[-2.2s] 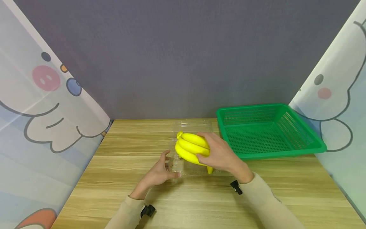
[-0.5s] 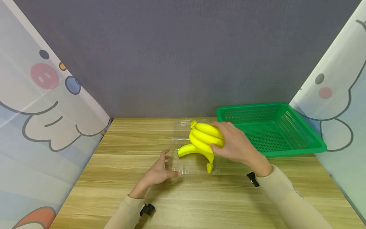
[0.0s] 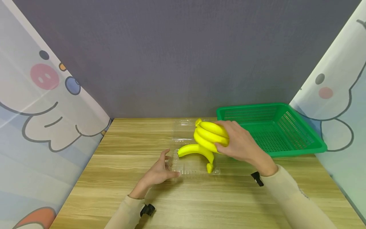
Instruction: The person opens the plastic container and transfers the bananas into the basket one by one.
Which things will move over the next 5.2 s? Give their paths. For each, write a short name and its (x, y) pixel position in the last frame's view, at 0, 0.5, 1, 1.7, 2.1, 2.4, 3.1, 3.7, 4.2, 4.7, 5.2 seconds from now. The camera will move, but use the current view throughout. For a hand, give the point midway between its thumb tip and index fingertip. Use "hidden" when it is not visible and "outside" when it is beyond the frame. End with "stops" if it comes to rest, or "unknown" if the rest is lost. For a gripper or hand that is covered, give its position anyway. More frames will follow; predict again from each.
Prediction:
bunch of yellow bananas: (212, 135) (216, 133) (221, 131) (228, 129) (229, 130) (231, 130) (239, 129) (245, 129) (249, 128) (257, 128) (264, 130)
right hand: (217, 135) (223, 133) (227, 130) (234, 128) (236, 128) (236, 128) (245, 127) (252, 128) (256, 127) (264, 127) (269, 128)

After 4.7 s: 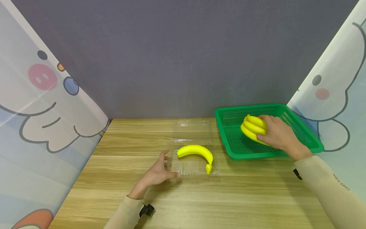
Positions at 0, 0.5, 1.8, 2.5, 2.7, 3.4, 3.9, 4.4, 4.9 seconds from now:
bunch of yellow bananas: (256, 128) (262, 130) (272, 135) (272, 136) (273, 136) (275, 137) stops
right hand: (262, 127) (267, 128) (275, 132) (278, 134) (279, 134) (276, 131) (273, 129) (265, 127) (259, 131)

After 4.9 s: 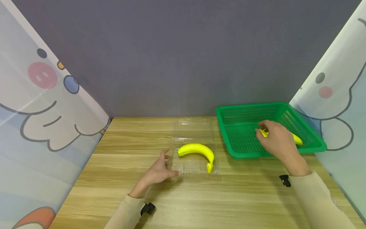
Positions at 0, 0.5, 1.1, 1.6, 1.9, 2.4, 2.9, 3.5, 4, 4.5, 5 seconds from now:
right hand: (261, 130) (255, 134) (246, 141) (236, 144) (232, 145) (222, 148) (212, 148) (202, 146) (199, 146) (196, 148) (196, 148)

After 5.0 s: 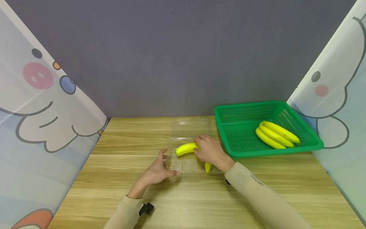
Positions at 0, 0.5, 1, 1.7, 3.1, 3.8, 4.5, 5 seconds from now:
right hand: (194, 147) (194, 150) (192, 153) (189, 154) (188, 154) (188, 152) (189, 150) (191, 149)

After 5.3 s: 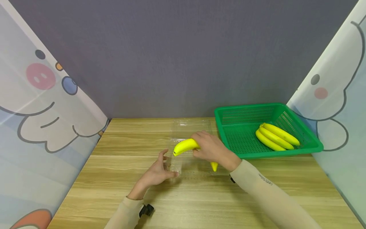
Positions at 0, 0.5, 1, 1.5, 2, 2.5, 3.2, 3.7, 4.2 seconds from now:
single yellow banana: (198, 144) (200, 144) (205, 142) (210, 140) (215, 138) (219, 136) (223, 132) (227, 130) (232, 128)
right hand: (194, 149) (197, 149) (201, 147) (206, 144) (212, 142) (215, 139) (221, 135) (225, 132) (230, 128)

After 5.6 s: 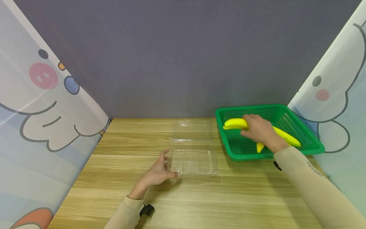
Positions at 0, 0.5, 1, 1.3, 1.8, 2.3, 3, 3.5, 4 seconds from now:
single yellow banana: (246, 126) (251, 126) (254, 128) (254, 128) (254, 130) (252, 132) (250, 135) stops
right hand: (245, 126) (250, 127) (253, 129) (254, 129) (254, 132) (252, 134) stops

